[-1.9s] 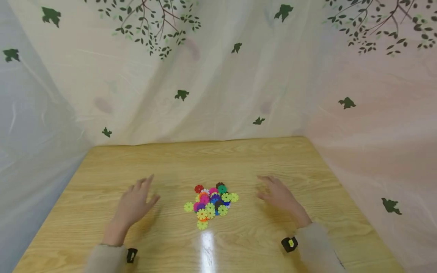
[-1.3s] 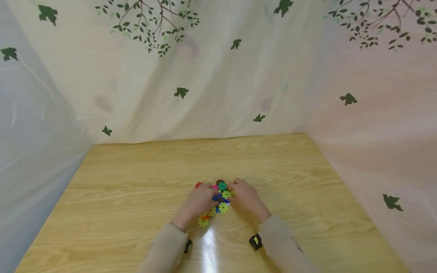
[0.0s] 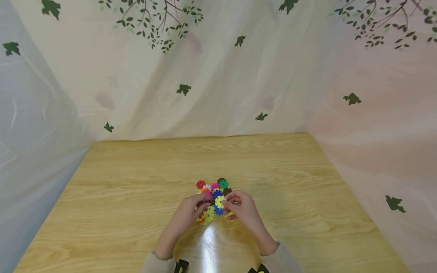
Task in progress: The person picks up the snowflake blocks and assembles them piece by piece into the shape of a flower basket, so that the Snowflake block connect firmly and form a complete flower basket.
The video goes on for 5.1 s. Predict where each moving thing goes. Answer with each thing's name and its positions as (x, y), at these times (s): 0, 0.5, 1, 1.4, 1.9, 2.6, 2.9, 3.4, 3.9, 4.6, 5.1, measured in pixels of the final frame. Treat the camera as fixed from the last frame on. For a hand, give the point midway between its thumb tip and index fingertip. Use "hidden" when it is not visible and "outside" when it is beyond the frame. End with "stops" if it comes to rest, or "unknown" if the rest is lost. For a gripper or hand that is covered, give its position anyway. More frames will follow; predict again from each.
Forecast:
yellow snowflake block: (221, 202) (220, 207) (222, 204) (222, 202) (220, 199) (211, 195) (210, 187) (213, 176) stops
brown snowflake block: (211, 202) (213, 206) (213, 204) (213, 202) (213, 200) (204, 193) (203, 186) (206, 176) (205, 174) (207, 177) (204, 171)
yellow snowflake block: (230, 217) (230, 217) (230, 217) (230, 217) (230, 217) (235, 219) (232, 208) (230, 176) (231, 169) (232, 176) (228, 173)
left hand: (211, 206) (212, 209) (211, 207) (213, 204) (212, 201) (205, 195) (203, 189) (207, 179) (206, 176) (212, 179) (206, 171)
right hand: (224, 201) (224, 205) (225, 204) (224, 201) (223, 198) (230, 215) (227, 201) (226, 173) (223, 175) stops

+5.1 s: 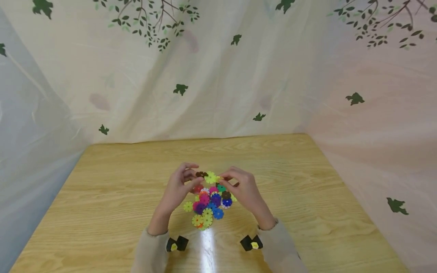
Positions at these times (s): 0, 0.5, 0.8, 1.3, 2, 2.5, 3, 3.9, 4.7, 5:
yellow snowflake block: (211, 177) (205, 180) (191, 185) (197, 197) (203, 203) (204, 205) (205, 206) (192, 199) (195, 200) (196, 201)
brown snowflake block: (201, 174) (196, 176) (184, 180) (190, 191) (196, 198) hidden hidden (188, 190) (190, 192) (191, 193)
yellow snowflake block: (219, 179) (212, 185) (198, 190) (202, 205) hidden hidden hidden (194, 207) (197, 209) (200, 208)
brown snowflake block: (226, 195) (226, 195) (226, 195) (224, 194) (210, 198) (210, 201) (210, 202) (197, 193) (200, 194) (201, 193)
yellow snowflake block: (208, 214) (208, 214) (208, 214) (208, 214) hidden hidden hidden (204, 213) (210, 204) (210, 199)
left hand: (203, 174) (201, 184) (189, 187) (194, 198) (201, 202) (201, 205) (201, 206) (189, 197) (191, 199) (194, 199)

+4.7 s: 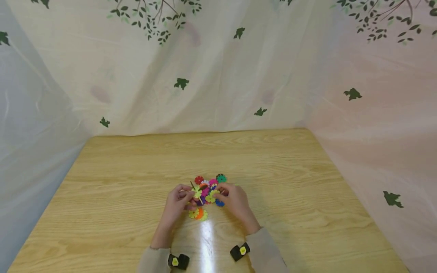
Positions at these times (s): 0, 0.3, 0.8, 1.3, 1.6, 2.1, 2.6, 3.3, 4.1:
yellow snowflake block: (197, 193) (199, 193) (202, 192) (204, 193) (205, 195) (207, 197) (197, 193) (200, 196) (203, 200)
brown snowflake block: (193, 185) (194, 186) (194, 186) (196, 187) (197, 188) (198, 192) (190, 186) (198, 186) hidden
yellow snowflake block: (201, 201) (204, 200) (209, 198) hidden hidden hidden (202, 201) (199, 205) (199, 209)
yellow snowflake block: (212, 196) (212, 191) (211, 190) (212, 191) (212, 192) (214, 194) (205, 194) (205, 201) (206, 209)
yellow snowflake block: (210, 204) (210, 204) (210, 204) (210, 204) (210, 204) (210, 204) (210, 204) (217, 191) (212, 197)
left hand: (194, 191) (197, 192) (199, 193) (200, 193) (201, 195) (203, 197) (195, 194) (199, 197) (202, 202)

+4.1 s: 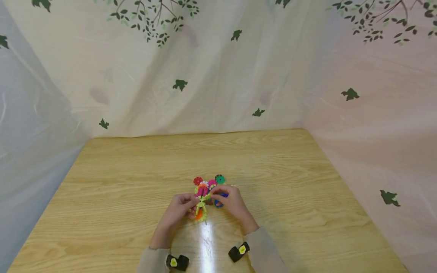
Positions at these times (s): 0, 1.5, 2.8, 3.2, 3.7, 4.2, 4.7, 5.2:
yellow snowflake block: (201, 201) (203, 199) (199, 188) (195, 186) (199, 189) (202, 195) (202, 199) (202, 199)
yellow snowflake block: (197, 210) (197, 207) (189, 188) (187, 185) (190, 187) (193, 191) stops
yellow snowflake block: (204, 210) (204, 209) (189, 196) (187, 191) (190, 193) (193, 198) stops
yellow snowflake block: (208, 196) (208, 197) (205, 194) (200, 192) (203, 197) (204, 206) stops
light blue snowflake block: hidden hidden (219, 196) (215, 192) (213, 193) (211, 193) stops
left hand: (200, 203) (201, 197) (197, 189) (193, 188) (195, 190) (199, 194) stops
right hand: (210, 194) (211, 195) (209, 194) (217, 191) (217, 188) (213, 191) stops

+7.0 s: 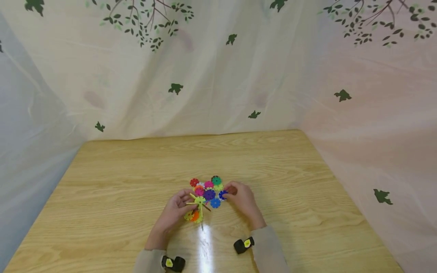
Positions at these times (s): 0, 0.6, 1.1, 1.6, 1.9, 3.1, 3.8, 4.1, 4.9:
yellow snowflake block: (200, 201) (201, 203) (200, 205) (199, 204) (199, 205) (201, 197) (189, 193) (189, 194) (193, 197)
yellow snowflake block: (193, 196) (194, 197) (195, 197) (194, 197) (195, 196) (200, 188) (191, 184) (191, 185) (196, 189)
yellow snowflake block: (191, 203) (192, 204) (191, 202) (190, 202) (191, 202) (195, 191) (184, 186) (185, 188) (190, 190)
yellow snowflake block: (201, 212) (201, 214) (198, 215) (197, 214) (197, 215) hidden (182, 197) (183, 198) (186, 201)
light blue snowflake block: hidden hidden hidden hidden hidden (209, 200) (195, 201) (196, 201) (198, 205)
dark blue snowflake block: (223, 195) (210, 197) (208, 199) (207, 199) (207, 199) (209, 195) (199, 194) (199, 197) (202, 200)
left hand: (197, 200) (199, 202) (198, 201) (197, 201) (198, 202) (197, 195) (187, 190) (187, 191) (191, 194)
right hand: (224, 192) (212, 195) (209, 198) (209, 197) (209, 198) (211, 194) (210, 192) (209, 194) (205, 191)

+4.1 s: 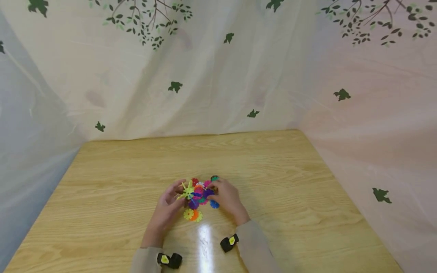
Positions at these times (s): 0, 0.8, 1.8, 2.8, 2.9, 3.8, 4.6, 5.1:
yellow snowflake block: (188, 192) (192, 195) (194, 200) (192, 198) stops
yellow snowflake block: (190, 184) (195, 187) stops
yellow snowflake block: (184, 186) (189, 188) (192, 193) (192, 190) stops
light blue snowflake block: (195, 199) (197, 204) (198, 209) hidden hidden hidden hidden hidden
dark blue snowflake block: (197, 195) (201, 198) (203, 203) (199, 205) stops
purple snowflake block: (208, 193) (203, 191) (203, 196) stops
dark blue snowflake block: hidden hidden (215, 196) (215, 196) (215, 196) (215, 196) (208, 191) (207, 193)
left hand: (186, 189) (190, 192) (193, 196) stops

